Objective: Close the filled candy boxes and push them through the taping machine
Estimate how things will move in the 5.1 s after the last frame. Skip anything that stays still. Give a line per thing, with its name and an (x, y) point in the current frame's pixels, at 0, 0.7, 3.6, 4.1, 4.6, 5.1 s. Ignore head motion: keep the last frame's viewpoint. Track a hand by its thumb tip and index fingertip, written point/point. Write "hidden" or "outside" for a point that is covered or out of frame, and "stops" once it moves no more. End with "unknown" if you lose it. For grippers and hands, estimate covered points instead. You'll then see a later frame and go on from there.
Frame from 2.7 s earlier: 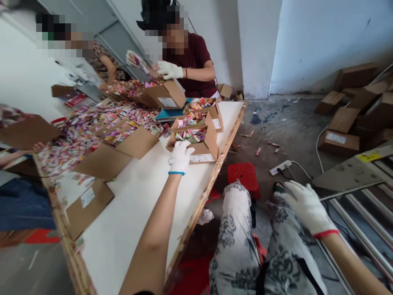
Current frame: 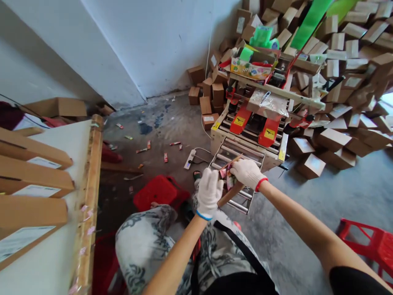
cardboard candy box: (28, 228) (28, 228) hidden hidden (239, 192) (233, 185)

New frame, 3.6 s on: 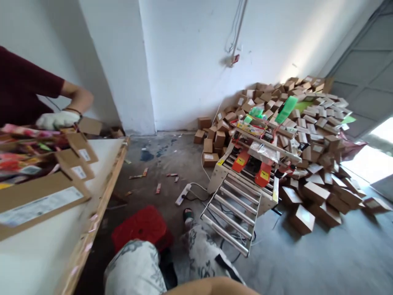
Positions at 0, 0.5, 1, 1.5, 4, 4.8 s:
cardboard candy box: (37, 201) (37, 201) (37, 201) (37, 201) (2, 249) (247, 209)

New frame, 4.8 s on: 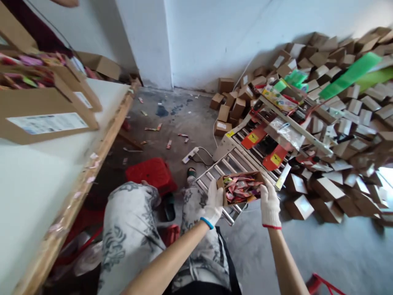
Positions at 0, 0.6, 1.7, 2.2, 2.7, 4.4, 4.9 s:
cardboard candy box: (43, 111) (43, 111) (43, 111) (43, 111) (43, 111) (41, 175) (146, 188)
left hand: (220, 189)/(215, 177) (246, 206)/(258, 205) (236, 197)/(225, 172) (234, 195)/(224, 171) (235, 204)/(231, 189) unknown
right hand: (265, 186)/(266, 178) (254, 190)/(249, 185) (254, 176)/(251, 178) (236, 178)/(238, 179) (244, 192)/(244, 182) (38, 171)/(48, 175) (172, 178)/(182, 149)

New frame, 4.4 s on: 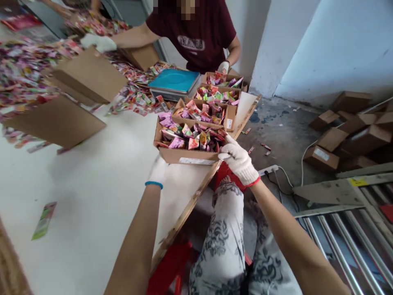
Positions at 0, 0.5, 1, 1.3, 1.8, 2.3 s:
cardboard candy box: (189, 143) (382, 282) outside outside outside outside
right hand: (218, 154)/(219, 158) (391, 263)/(388, 216) outside outside outside outside

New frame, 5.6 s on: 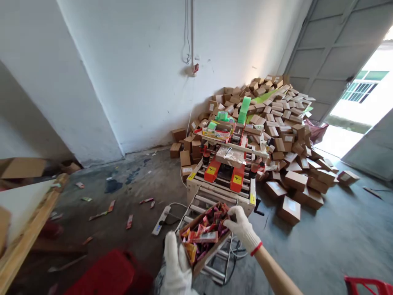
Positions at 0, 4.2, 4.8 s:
cardboard candy box: (4, 229) outside (210, 237)
right hand: (227, 224)/(228, 216) (58, 263)/(42, 260) (229, 220)/(229, 209)

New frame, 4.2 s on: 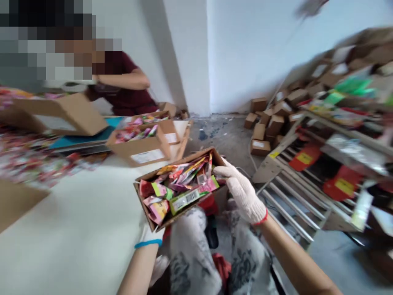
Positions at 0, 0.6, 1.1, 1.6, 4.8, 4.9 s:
cardboard candy box: (179, 188) (301, 222) (291, 220) (291, 212) hidden hidden
cardboard candy box: (140, 146) (140, 146) (140, 146) (140, 146) (319, 230) (326, 226)
right hand: (227, 182)/(214, 172) (331, 223)/(331, 210) (314, 219)/(311, 225) (300, 196)/(301, 200) (323, 218)/(325, 205) (318, 218)/(316, 205)

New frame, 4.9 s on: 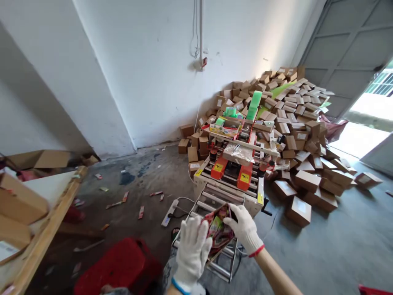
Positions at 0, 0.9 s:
cardboard candy box: (216, 229) (213, 251)
left hand: (211, 242)/(213, 221) (208, 229)/(214, 221)
right hand: (228, 220)/(226, 209) (219, 212)/(219, 213)

